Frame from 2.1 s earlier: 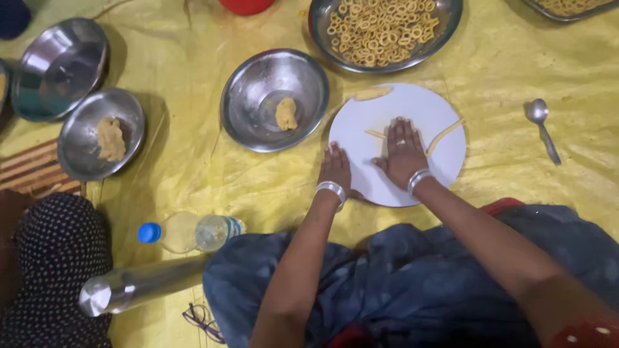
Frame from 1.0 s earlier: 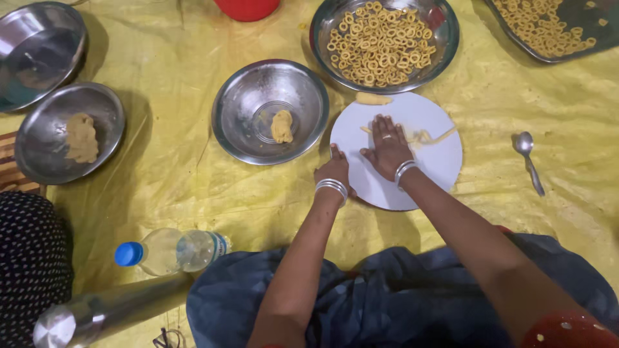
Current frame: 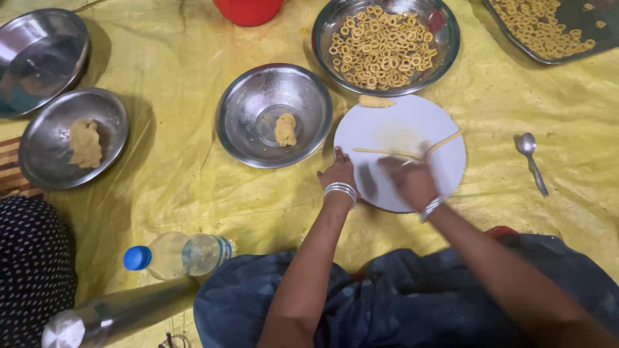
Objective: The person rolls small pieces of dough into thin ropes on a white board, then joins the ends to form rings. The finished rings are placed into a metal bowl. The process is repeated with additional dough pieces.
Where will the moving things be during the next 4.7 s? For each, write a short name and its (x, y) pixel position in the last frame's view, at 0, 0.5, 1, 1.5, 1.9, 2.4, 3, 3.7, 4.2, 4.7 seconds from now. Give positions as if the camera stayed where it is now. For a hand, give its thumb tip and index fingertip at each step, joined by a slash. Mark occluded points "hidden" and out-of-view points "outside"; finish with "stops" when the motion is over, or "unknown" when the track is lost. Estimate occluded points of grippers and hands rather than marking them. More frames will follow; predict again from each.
long thin yellow dough rope: (406, 154) (409, 151) (402, 144) (395, 155) (393, 151) (391, 146) (392, 157) (392, 171) (393, 171) (394, 166)
right hand: (396, 171)/(386, 163) (468, 126)/(473, 126) (431, 115)/(433, 103) (398, 178)/(412, 147) (394, 178)/(410, 145) (388, 175)/(399, 143) (369, 184)/(378, 151) (360, 204)/(360, 173) (358, 206)/(362, 171) (359, 195)/(369, 157)

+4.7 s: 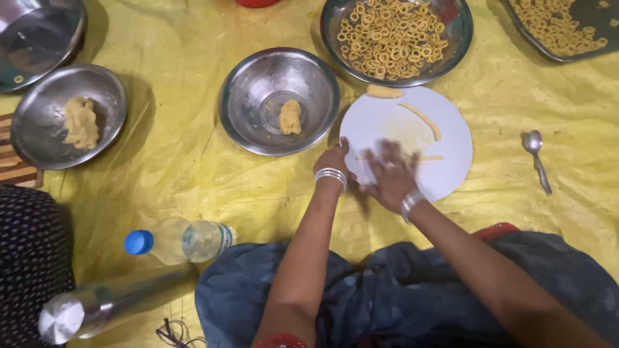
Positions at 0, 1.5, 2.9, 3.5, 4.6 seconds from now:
right hand: (364, 185)/(375, 147) (402, 170)/(416, 137) (421, 188)/(436, 155) (415, 176)/(439, 143) (405, 170)/(419, 138)

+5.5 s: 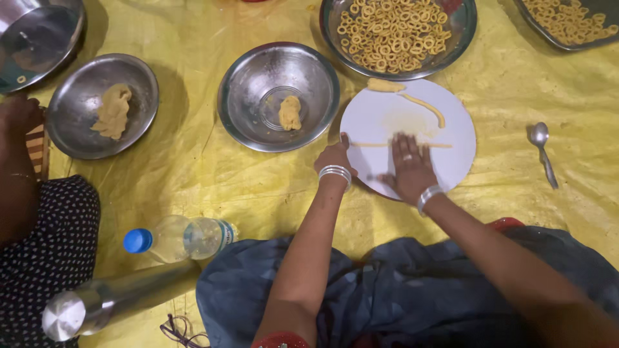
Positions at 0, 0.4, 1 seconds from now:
left hand: (354, 175)/(343, 132) (355, 173)/(339, 146) (341, 156)/(338, 138)
right hand: (380, 173)/(397, 135) (378, 179)/(390, 144) (365, 175)/(360, 148)

